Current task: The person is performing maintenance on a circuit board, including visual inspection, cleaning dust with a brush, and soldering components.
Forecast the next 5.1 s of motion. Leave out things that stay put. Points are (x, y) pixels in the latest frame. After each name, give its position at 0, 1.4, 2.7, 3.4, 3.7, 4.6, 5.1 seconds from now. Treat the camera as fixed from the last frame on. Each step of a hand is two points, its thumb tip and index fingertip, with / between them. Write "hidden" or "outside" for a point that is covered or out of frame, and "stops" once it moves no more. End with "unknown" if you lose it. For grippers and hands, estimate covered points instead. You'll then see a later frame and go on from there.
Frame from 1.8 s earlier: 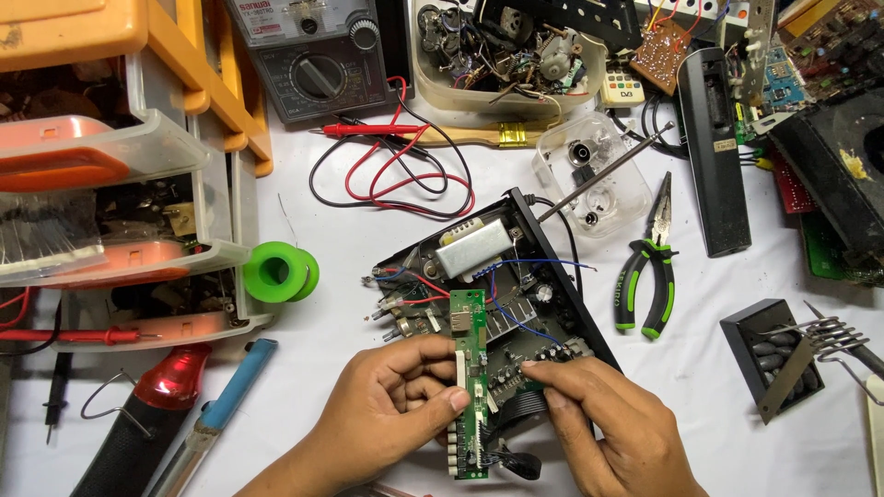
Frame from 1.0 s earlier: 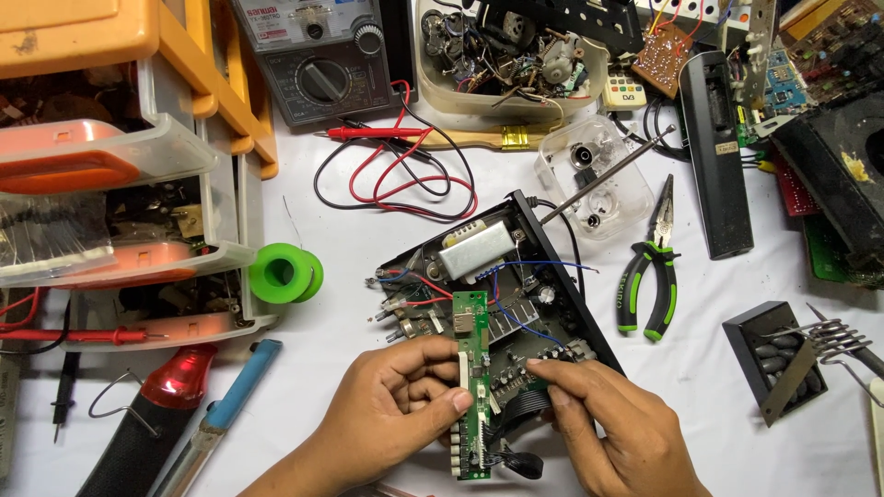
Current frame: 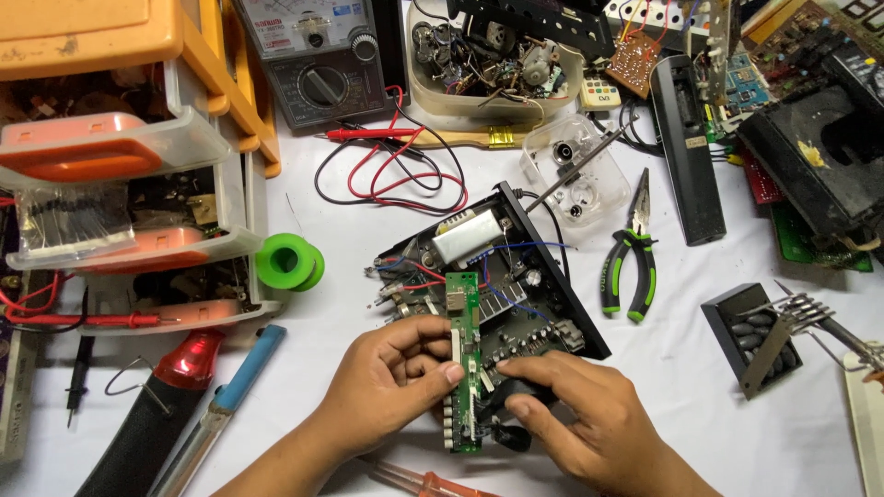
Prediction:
left hand: (458, 374)/(459, 340) (456, 372)/(464, 337) (448, 359)/(460, 322) (449, 360)/(461, 322) (448, 358)/(463, 322) (452, 378)/(464, 331) (456, 378)/(466, 336)
right hand: (517, 401)/(505, 370) (510, 400)/(498, 369) (509, 386)/(501, 390) (513, 393)/(509, 401) (508, 433)/(498, 388) (531, 401)/(490, 372) (525, 400)/(486, 372)

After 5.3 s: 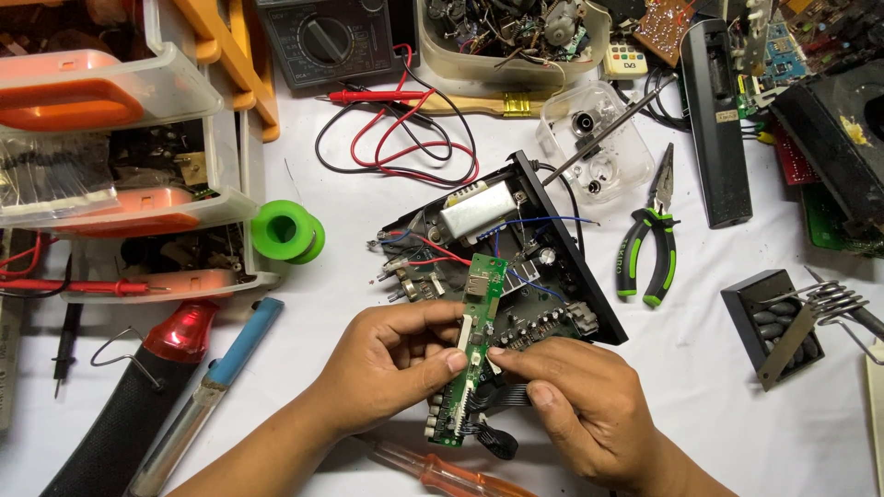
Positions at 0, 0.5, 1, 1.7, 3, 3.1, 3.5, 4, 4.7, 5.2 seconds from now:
narrow green circuit board: (470, 349) (470, 349) (467, 358) (508, 341) (497, 342) (497, 343) (497, 342) (505, 369) (440, 300) (321, 172)
left hand: (463, 360)/(472, 317) (464, 358)/(479, 318) (460, 365)/(476, 324) (470, 396)/(478, 312) (471, 374)/(480, 321) (471, 375)/(481, 322) (463, 369)/(479, 323) (492, 392)/(497, 359) (451, 330)/(453, 249) (309, 197)/(297, 144)
right hand: (538, 387)/(496, 355) (538, 384)/(496, 353) (540, 385)/(518, 331) (570, 330)/(581, 294) (556, 337)/(569, 307) (557, 338)/(570, 309) (558, 338)/(568, 294) (557, 344)/(557, 270) (701, 356)/(676, 375) (804, 272)/(803, 186)

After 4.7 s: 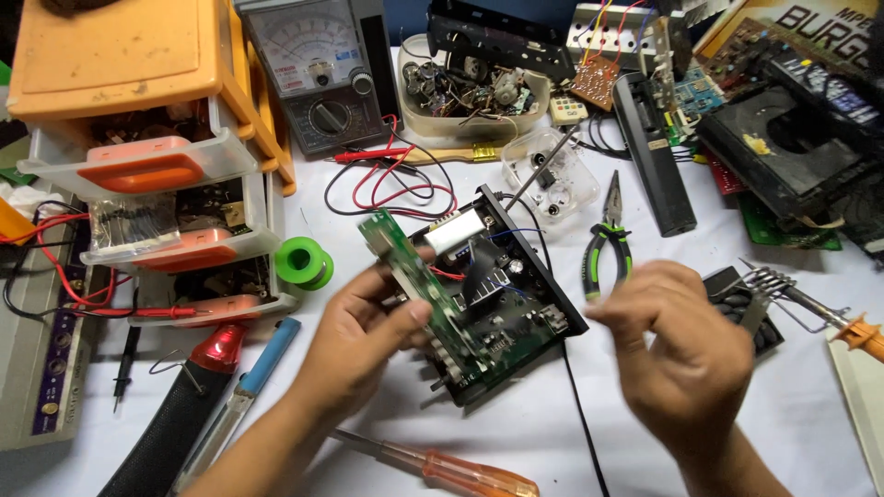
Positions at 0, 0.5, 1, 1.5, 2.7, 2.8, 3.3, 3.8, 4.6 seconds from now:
narrow green circuit board: (421, 293) (328, 201) (296, 200) (390, 252) (438, 136) (447, 129) (470, 139) (469, 144) (464, 158)
wooden-handled paintbrush: (459, 155) (459, 155) (459, 155) (415, 155) outside outside outside outside (532, 20)
left hand: (429, 311)/(430, 256) (320, 217)/(311, 184) (292, 214)/(287, 179) (380, 259)/(378, 227) (427, 133)/(432, 112) (441, 125)/(454, 100) (464, 130)/(474, 118) (464, 134)/(475, 121) (463, 132)/(477, 128)
right hand: (601, 302)/(594, 324) (675, 240)/(661, 180) (546, 213)/(545, 204) (457, 146)/(446, 157) outside outside (522, 10)/outside outside (513, 34)/(530, 14)

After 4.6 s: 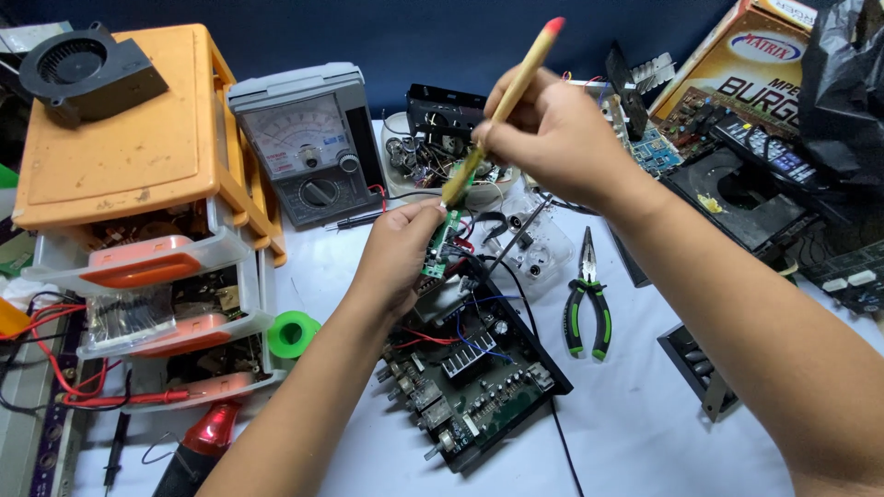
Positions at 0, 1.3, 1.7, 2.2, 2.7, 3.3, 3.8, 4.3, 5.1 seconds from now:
narrow green circuit board: (445, 232) (446, 204) (449, 169) (455, 161) (453, 171) (450, 188) (449, 195) (443, 206) (410, 227)
wooden-handled paintbrush: (497, 117) (489, 173) (496, 172) (502, 183) (526, 144) (531, 127) (526, 81) (497, 84) (550, 150)
left hand: (442, 211)/(455, 203) (443, 209)/(444, 184) (449, 183)/(451, 155) (454, 173)/(448, 142) (447, 180)/(452, 152) (444, 196)/(454, 165) (445, 198)/(457, 173) (437, 207)/(440, 182) (402, 233)/(410, 206)
right hand: (482, 134)/(494, 118) (485, 187)/(475, 180) (479, 190)/(477, 178) (481, 203)/(482, 190) (508, 161)/(505, 143) (502, 140)/(506, 130) (514, 92)/(500, 90) (490, 75)/(499, 65) (520, 163)/(521, 139)

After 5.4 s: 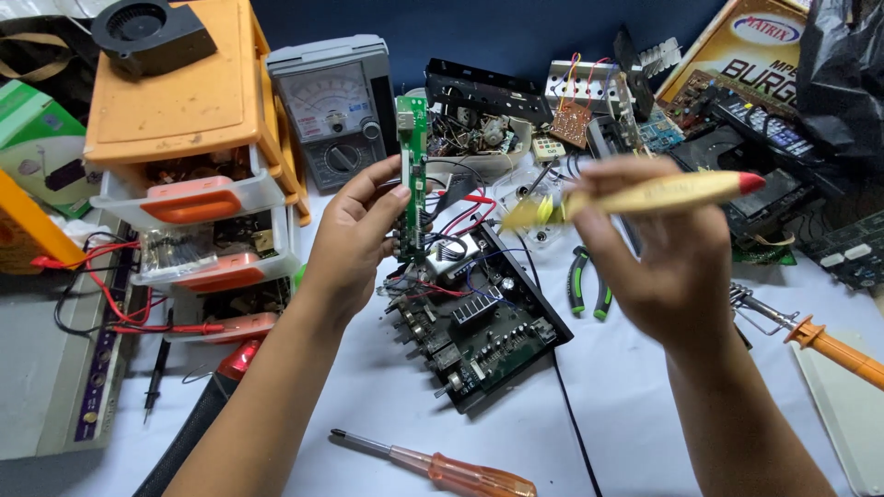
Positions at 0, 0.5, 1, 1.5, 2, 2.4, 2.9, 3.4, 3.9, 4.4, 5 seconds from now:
narrow green circuit board: (412, 179) (448, 262) (473, 291) (479, 309) (474, 314) stops
wooden-handled paintbrush: (624, 200) (446, 458) (469, 432) stops
left hand: (403, 190)/(410, 159) (431, 264)/(449, 241) (449, 299)/(470, 281) (465, 312)/(484, 296) (463, 315)/(482, 301) (460, 312)/(481, 303) (460, 315)/(481, 305) stops
right hand: (579, 212)/(583, 179) (476, 467)/(451, 433) (550, 320)/(566, 285) (527, 309)/(521, 279) (514, 320)/(512, 289) (513, 320)/(506, 295) (513, 320)/(507, 297) stops

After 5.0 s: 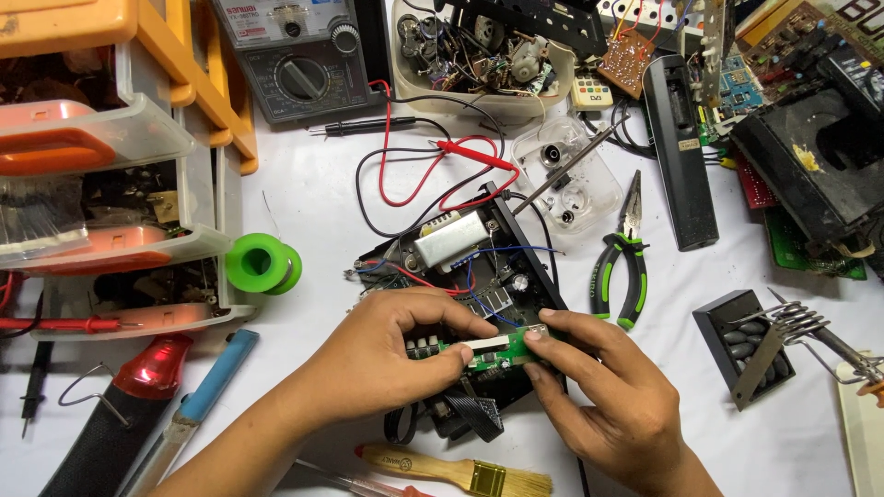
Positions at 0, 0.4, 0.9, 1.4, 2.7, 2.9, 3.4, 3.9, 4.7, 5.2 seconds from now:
narrow green circuit board: (482, 352) (482, 351) (479, 352) (478, 352) (479, 354) (479, 354) (479, 354) (480, 354) (454, 351) (440, 407)
left hand: (468, 353)/(493, 336) (464, 349)/(492, 338) (453, 335)/(490, 336) (455, 334)/(489, 336) (464, 329)/(489, 321) (465, 329)/(490, 321) (466, 331)/(492, 323) (466, 335)/(496, 324) (443, 386)/(447, 325) (441, 435)/(428, 379)
right hand: (532, 363)/(533, 337) (532, 364)/(530, 335) (531, 365)/(530, 336) (532, 366)/(530, 337) (530, 366)/(531, 340) (530, 366)/(530, 340) (529, 368)/(530, 342) (533, 365)/(531, 341) (606, 392)/(616, 364) (509, 453)/(497, 413)

